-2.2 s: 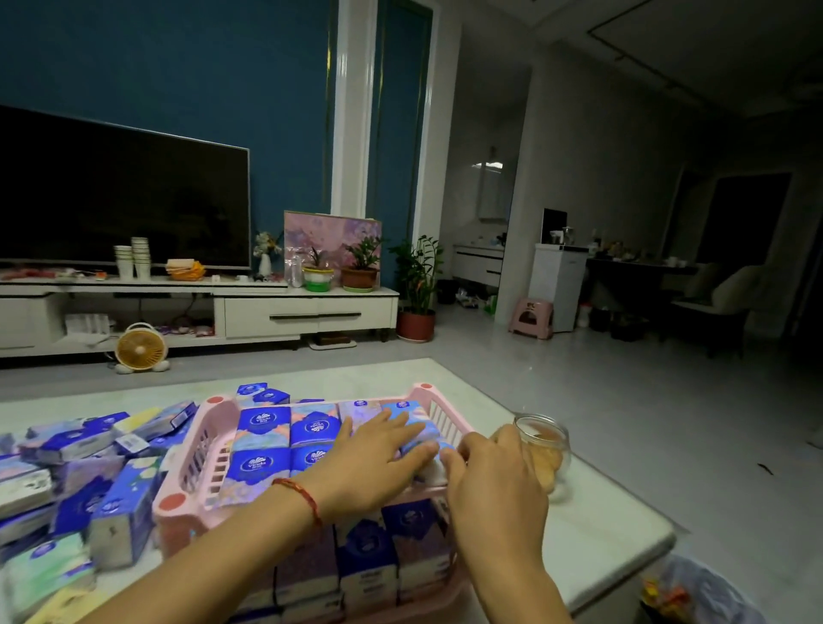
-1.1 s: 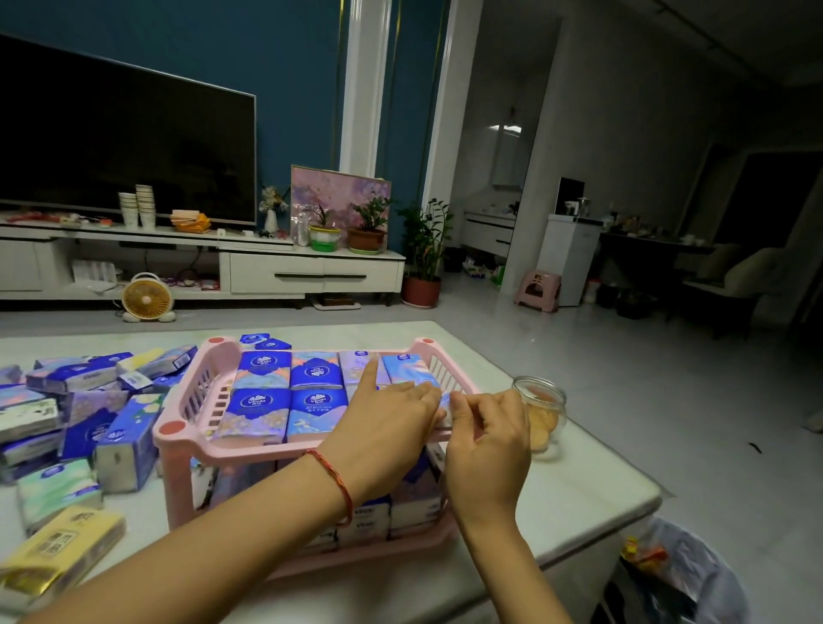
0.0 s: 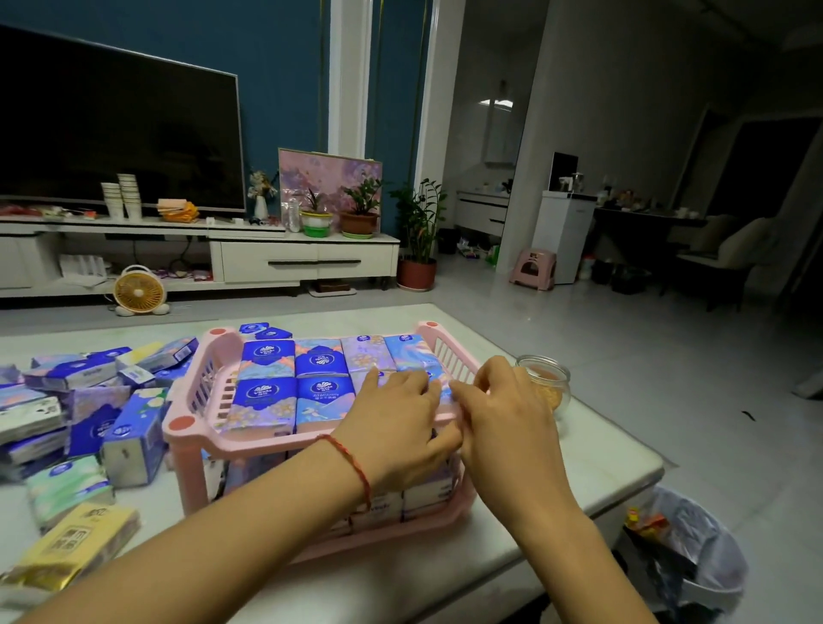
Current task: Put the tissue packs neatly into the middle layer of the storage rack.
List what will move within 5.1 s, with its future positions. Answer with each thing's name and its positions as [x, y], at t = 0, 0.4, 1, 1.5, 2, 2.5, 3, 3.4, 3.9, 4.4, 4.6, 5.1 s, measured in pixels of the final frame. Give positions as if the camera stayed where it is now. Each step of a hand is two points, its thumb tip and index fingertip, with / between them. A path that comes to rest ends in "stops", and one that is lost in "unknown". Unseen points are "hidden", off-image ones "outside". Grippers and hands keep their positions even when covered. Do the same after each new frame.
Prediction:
lavender tissue pack: hidden hidden outside outside outside [29, 401] [268, 348] [273, 344] stops
blue and lilac tissue pack: hidden hidden outside outside outside [229, 306] [316, 344] stops
left hand: [462, 416]/[443, 374] [413, 437]/[415, 373] outside/[64, 536] outside outside [62, 481]/[73, 348] [282, 348]/[294, 312] [239, 294]/[254, 266] outside outside outside outside
right hand: [462, 428]/[459, 414] [462, 469]/[461, 434] [218, 483]/[197, 477] outside outside [179, 335]/[216, 306] [313, 336]/[314, 317] [329, 319]/[324, 296] outside outside outside outside

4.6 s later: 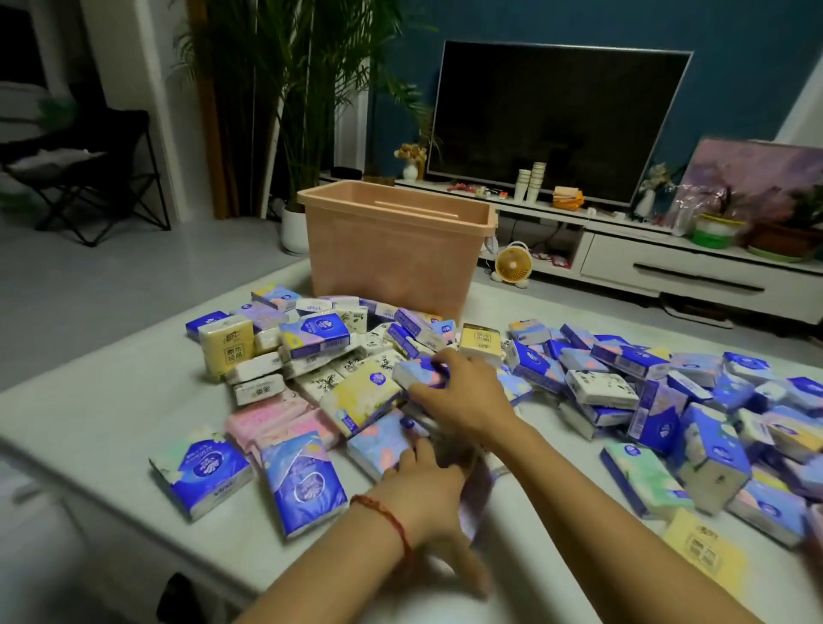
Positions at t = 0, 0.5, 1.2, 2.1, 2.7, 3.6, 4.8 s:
lavender floral tissue pack: [473, 495] [543, 548] outside outside outside outside hidden
blue pastel-patterned tissue pack: [422, 374] outside outside stops
left hand: [468, 557]/[466, 447] outside/[604, 502] outside outside outside outside [401, 455]/[401, 425]
right hand: [407, 381]/[429, 358] outside outside outside outside outside [482, 440]/[477, 388]

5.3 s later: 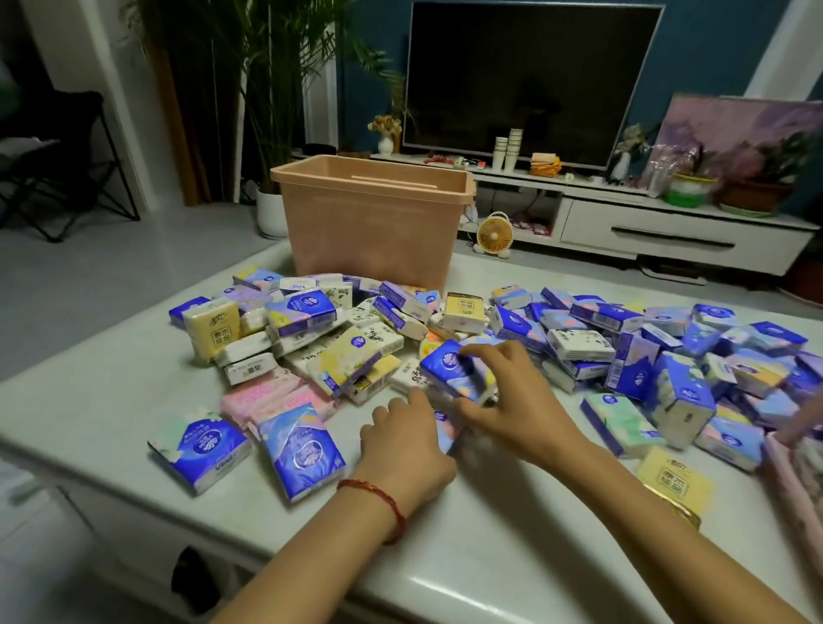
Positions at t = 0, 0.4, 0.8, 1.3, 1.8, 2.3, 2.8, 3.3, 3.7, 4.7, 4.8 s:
light blue tissue pack with pink spots: [444, 431] [629, 430] outside outside outside outside stops
blue and yellow tissue pack: [458, 371] outside outside outside outside outside stops
blue and mint tissue pack: [201, 449] [201, 449] [201, 449] [201, 449] [201, 449] [201, 449] [201, 449] [232, 436] [262, 425] hidden hidden
two-tone blue tissue pack: [301, 450] [301, 450] [301, 450] [301, 450] [301, 450] [301, 450] [301, 450] [319, 442] [489, 428] outside outside
left hand: [444, 437]/[419, 398] [683, 454]/[638, 442] outside outside outside [586, 410]/[617, 391] [310, 444]/[277, 380] [246, 447]/[218, 403] [327, 430]/[271, 362] outside outside
right hand: [453, 395]/[456, 342] outside outside outside outside outside [454, 458]/[448, 442] [297, 478]/[304, 394] [444, 506]/[467, 394] outside outside

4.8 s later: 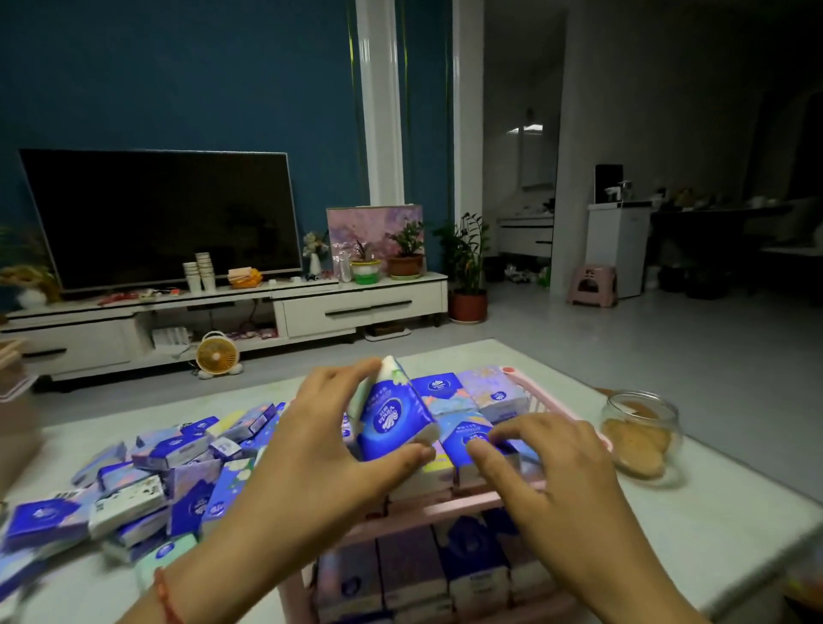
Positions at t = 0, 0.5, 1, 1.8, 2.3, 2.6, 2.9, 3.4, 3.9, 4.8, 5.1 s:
blue and mint tissue pack: [392, 412] [558, 403] [535, 441] hidden hidden hidden hidden hidden hidden hidden hidden
blue, yellow and pink tissue pack: outside outside outside outside outside outside outside outside [272, 355] [337, 398] [337, 398]
blue and purple tissue pack: [49, 521] [49, 521] [49, 521] [49, 521] [49, 521] [49, 521] [49, 521] outside [376, 356] [392, 387] [390, 390]
left hand: [444, 469]/[408, 351] [501, 452]/[480, 378] [402, 397]/[376, 364] [434, 410]/[384, 367] outside outside outside outside [278, 350]/[280, 330] [301, 363]/[295, 346] outside
right hand: [480, 450]/[478, 439] [559, 400]/[569, 396] [543, 372]/[553, 358] [465, 380]/[470, 361] outside outside outside/[6, 485] outside [398, 373]/[359, 331] [377, 372]/[363, 337] [31, 505]/outside

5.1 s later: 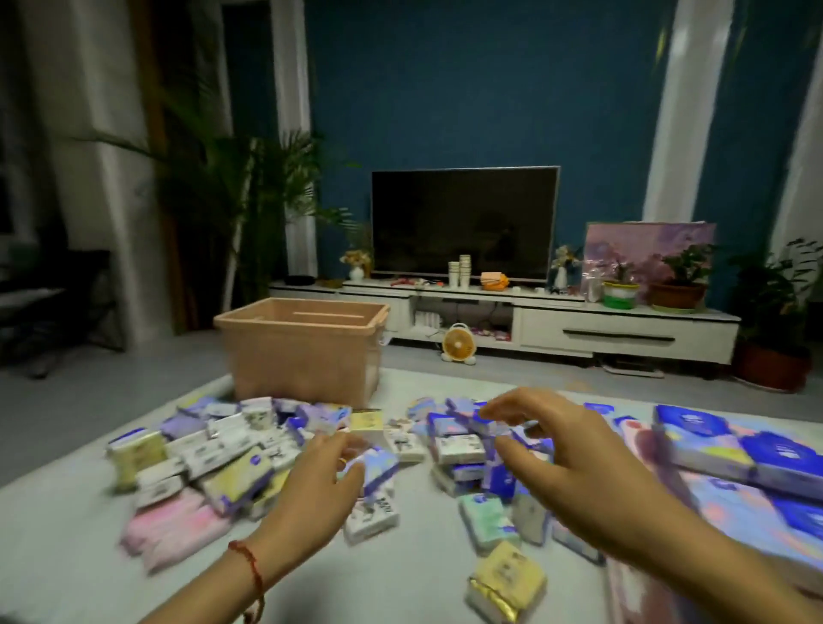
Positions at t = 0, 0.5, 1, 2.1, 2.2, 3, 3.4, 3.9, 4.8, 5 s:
yellow and white tissue pack: [285, 440] [285, 440] [270, 431] outside outside [819, 466] stops
blue and lavender tissue pack: [297, 423] [297, 423] [280, 413] [670, 387] [661, 395] outside outside outside outside outside
left hand: [357, 462]/[367, 452] [139, 483]/[155, 458] [201, 443]/[206, 419] [740, 403]/[659, 318] [733, 412]/[645, 332] [717, 373]/[646, 344] [682, 403]/[634, 384] [748, 460]/[735, 410] [382, 510]/[396, 498] [353, 484]/[363, 469]
right hand: [477, 437]/[457, 420] [264, 472]/[268, 435] [264, 432]/[278, 400] outside outside outside outside outside/[808, 427] [452, 553]/[458, 509] [418, 531]/[443, 500]

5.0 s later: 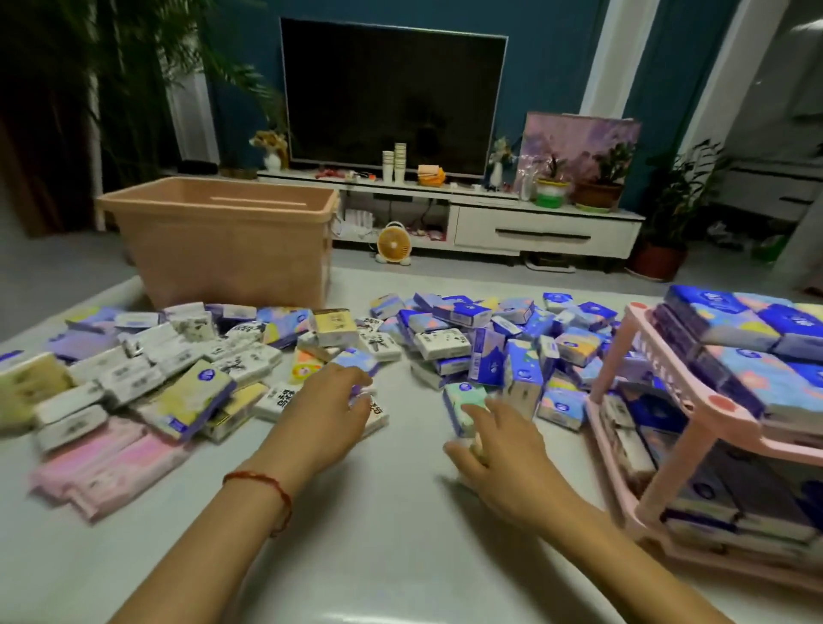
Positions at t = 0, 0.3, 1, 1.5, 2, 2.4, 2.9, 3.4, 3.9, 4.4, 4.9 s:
yellow tissue pack with blue sides: [190, 398] [190, 398] [182, 394] [199, 386] [530, 366] [783, 358] [785, 358] [764, 359] [752, 361] [754, 347] [754, 347]
multicolored pastel tissue pack: [288, 327] [288, 327] [263, 324] [268, 319] [702, 270] outside outside outside outside outside hidden
left hand: [370, 384]/[375, 368] [350, 379]/[351, 365] [178, 408]/[164, 356] [199, 397]/[178, 358] [597, 414]/[539, 370] outside/[808, 306] outside outside/[732, 279] outside/[728, 286] [536, 390]/[489, 356] [422, 411]/[413, 378]
right hand: [445, 423]/[461, 390] [389, 343]/[389, 313] [280, 331]/[265, 295] [274, 339]/[281, 311] [693, 319]/[734, 282] outside outside outside outside [761, 394]/[736, 386] [439, 449]/[461, 410]

